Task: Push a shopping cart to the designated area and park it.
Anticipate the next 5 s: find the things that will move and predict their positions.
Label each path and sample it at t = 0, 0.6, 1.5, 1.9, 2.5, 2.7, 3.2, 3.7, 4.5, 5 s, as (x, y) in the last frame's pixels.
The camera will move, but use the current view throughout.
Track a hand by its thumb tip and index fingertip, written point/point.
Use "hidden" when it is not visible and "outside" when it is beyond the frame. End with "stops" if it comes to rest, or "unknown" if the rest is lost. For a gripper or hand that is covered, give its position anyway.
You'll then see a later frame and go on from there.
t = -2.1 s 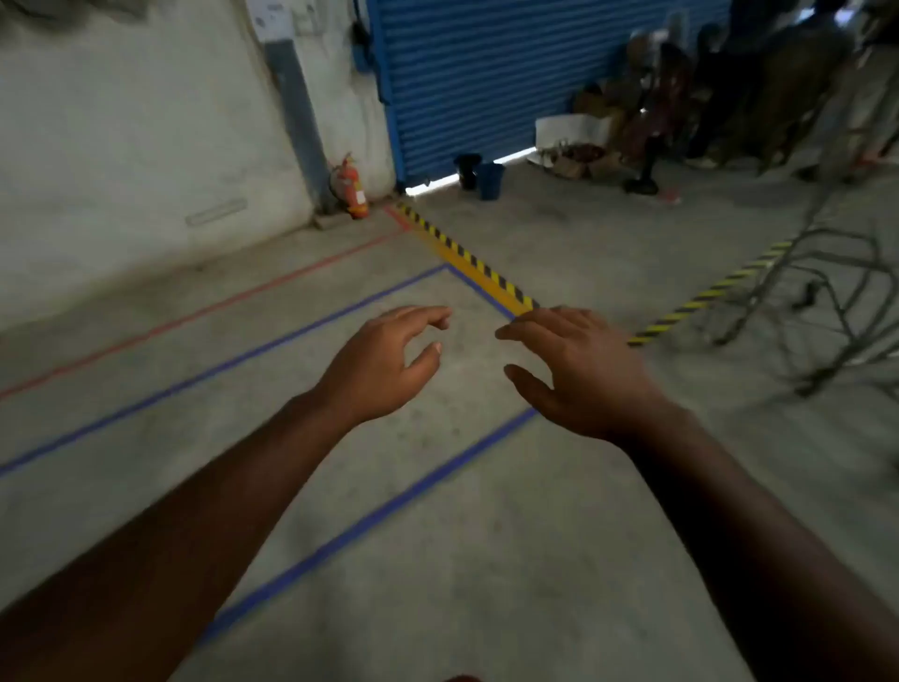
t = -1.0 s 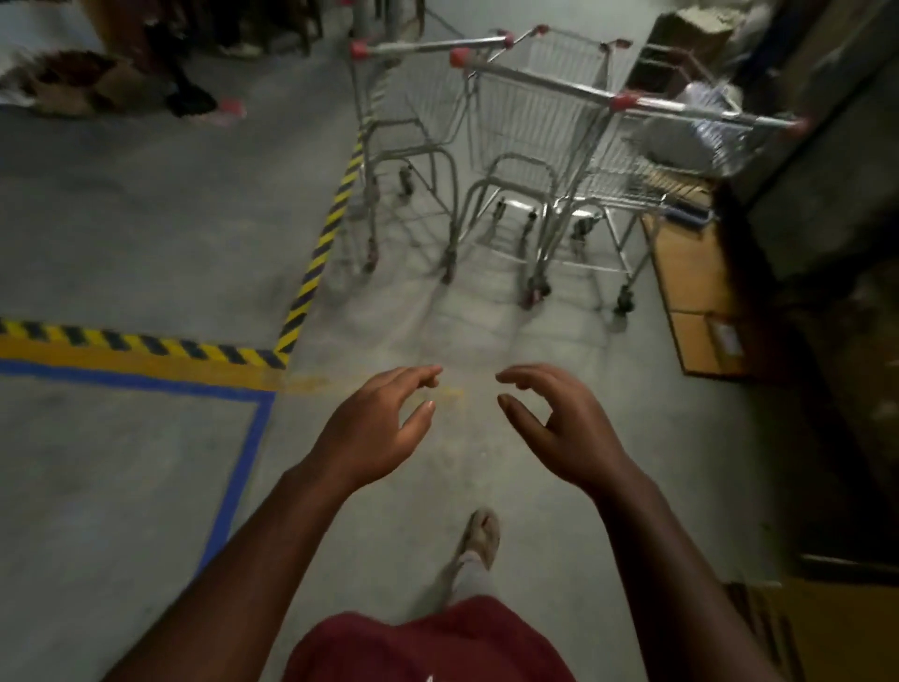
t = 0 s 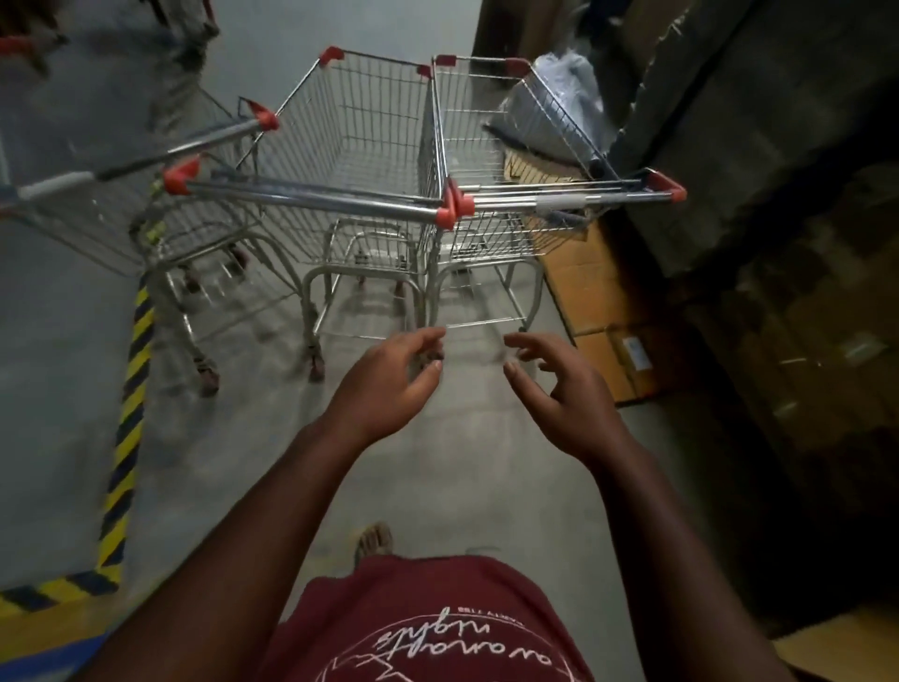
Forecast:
metal shopping cart with white handle label: (513, 180) (513, 180) (504, 207) (527, 249) (527, 326) (520, 367) (481, 474) (375, 673) outside outside
left hand: (437, 365)/(441, 332) (548, 223)/(522, 190) (551, 249)/(521, 242) (588, 313)/(564, 327) (644, 480)/(611, 469) (683, 587)/(639, 560) outside outside unknown
right hand: (508, 366)/(505, 336) (595, 210)/(592, 190) (623, 234)/(631, 255) (664, 311)/(660, 285) (747, 467)/(701, 421) (796, 566)/(729, 498) outside outside outside outside

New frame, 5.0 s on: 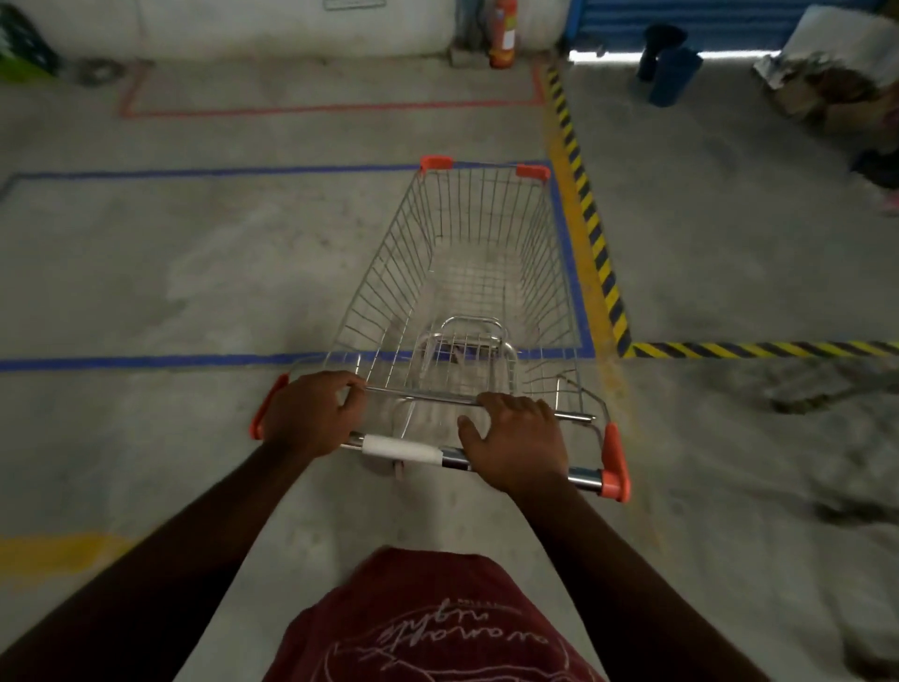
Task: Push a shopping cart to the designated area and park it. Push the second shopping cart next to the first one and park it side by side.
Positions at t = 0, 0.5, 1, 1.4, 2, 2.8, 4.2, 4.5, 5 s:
metal shopping cart with white handle label: (466, 309) (469, 229) (479, 172) (496, 147) (504, 133) (513, 141) (520, 148) (518, 150) (516, 173)
left hand: (358, 386)/(360, 385) (387, 265)/(383, 272) (438, 181)/(435, 198) (456, 148)/(448, 166) (468, 135)/(458, 149) (487, 139)/(479, 156) (497, 153)/(493, 167) (498, 155)/(495, 161) (545, 177)/(558, 166)
right hand: (463, 420)/(483, 404) (478, 291)/(486, 272) (518, 197)/(519, 187) (535, 154)/(536, 155) (542, 143)/(545, 134) (563, 145)/(564, 142) (576, 153)/(577, 152) (575, 160)/(574, 155) (607, 180)/(612, 171)

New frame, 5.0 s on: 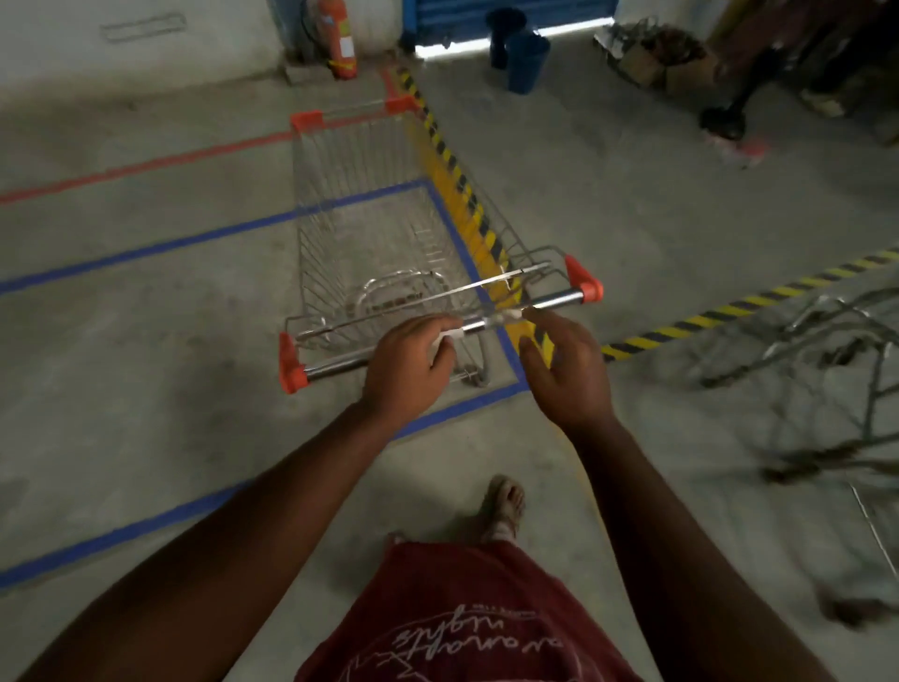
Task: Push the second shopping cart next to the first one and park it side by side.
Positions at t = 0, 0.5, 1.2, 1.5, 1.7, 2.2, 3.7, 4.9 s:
metal shopping cart with plain chrome handle: (850, 506) (850, 506) (850, 506) (850, 506) outside outside outside outside
left hand: (445, 343)/(457, 323) (767, 420)/(782, 394) outside outside outside outside outside outside
right hand: (527, 340)/(527, 316) (851, 452)/(852, 425) outside outside outside outside outside outside

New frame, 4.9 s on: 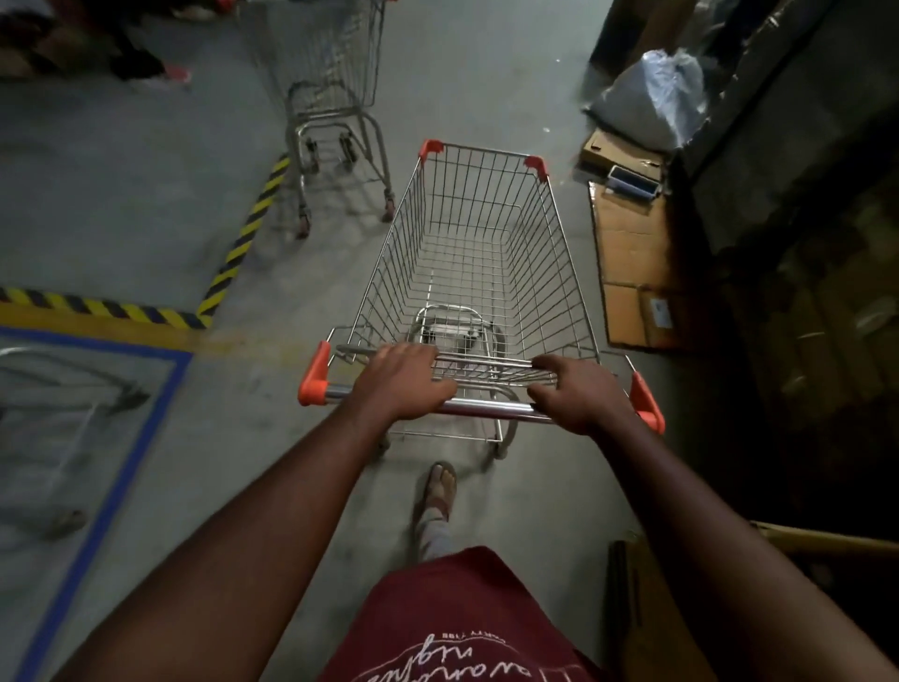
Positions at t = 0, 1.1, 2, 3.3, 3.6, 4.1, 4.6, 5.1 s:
metal shopping cart with plain chrome handle: (471, 288) (362, 569) outside outside outside outside outside outside
left hand: (452, 383)/(432, 359) outside outside outside outside outside outside outside
right hand: (529, 388)/(533, 366) outside/(406, 679) outside outside outside outside outside outside

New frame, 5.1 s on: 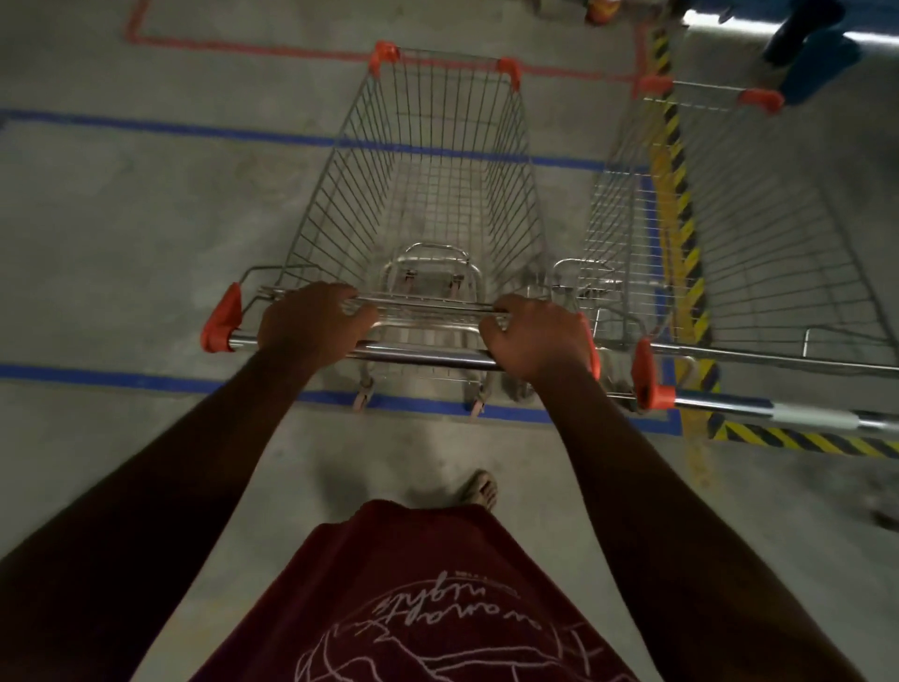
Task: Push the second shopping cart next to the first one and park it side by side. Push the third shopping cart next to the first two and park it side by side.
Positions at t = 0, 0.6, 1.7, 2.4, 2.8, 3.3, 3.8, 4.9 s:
metal shopping cart with white handle label: (709, 260) (709, 260) (697, 269) (671, 248) (672, 246) (666, 247) (566, 330) (566, 330)
metal shopping cart with plain chrome handle: (433, 225) (444, 200) (513, 234) (563, 228) (567, 235) (558, 241) (376, 275) (376, 275)
left hand: (375, 305)/(357, 297) (417, 291)/(384, 280) (640, 397)/(613, 365) (670, 392)/(649, 353) (676, 389)/(642, 345) (654, 393)/(631, 347) (657, 365)/(639, 323) outside
right hand: (487, 315)/(497, 311) (520, 299)/(522, 286) (691, 363)/(689, 393) (694, 352)/(701, 382) (672, 391)/(672, 376) (657, 398)/(657, 370) (686, 416)/(705, 366) outside

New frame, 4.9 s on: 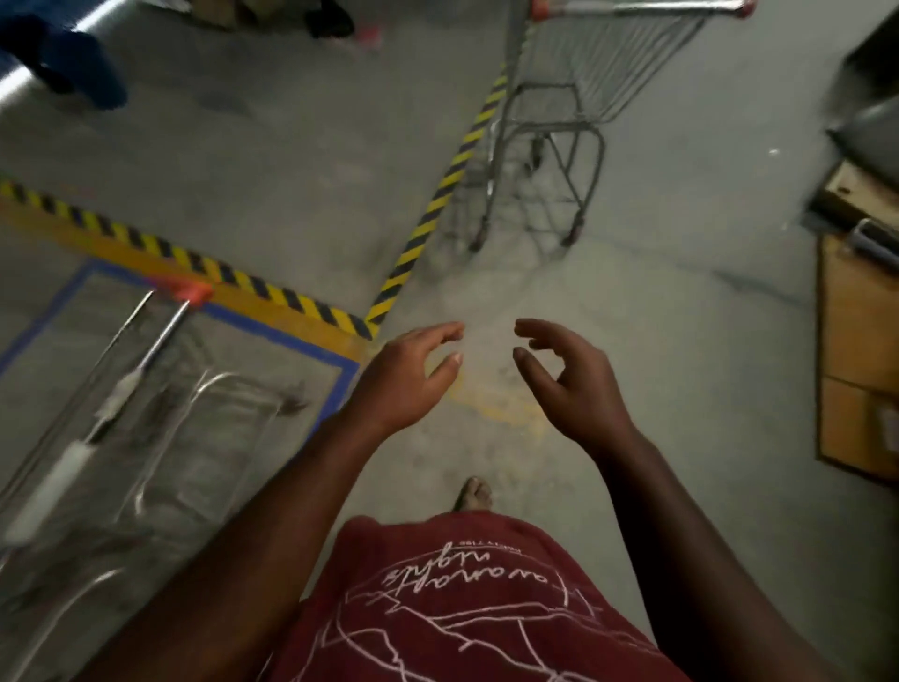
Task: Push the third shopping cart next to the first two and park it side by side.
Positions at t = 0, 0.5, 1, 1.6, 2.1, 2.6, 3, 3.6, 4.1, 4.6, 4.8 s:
metal shopping cart missing one red corner cap: (576, 91) (576, 91) (576, 91) outside outside (627, 0) (632, 48) (702, 110) (716, 178) (743, 302) (754, 351)
left hand: (456, 355)/(458, 329) (529, 215)/(535, 199) (542, 67)/(544, 45) outside (612, 11)/(586, 10) (612, 59)/(579, 62) (641, 114)/(601, 119) (713, 190)/(670, 183) (753, 264)/(694, 258) (805, 398)/(731, 386) (833, 452)/(740, 436)
right hand: (520, 351)/(518, 323) (595, 204)/(591, 192) (600, 53)/(598, 44) outside (669, 4)/(672, 20) (664, 56)/(661, 61) (691, 112)/(685, 110) (767, 169)/(747, 163) (802, 231)/(776, 222) (845, 346)/(804, 325) (851, 392)/(798, 362)

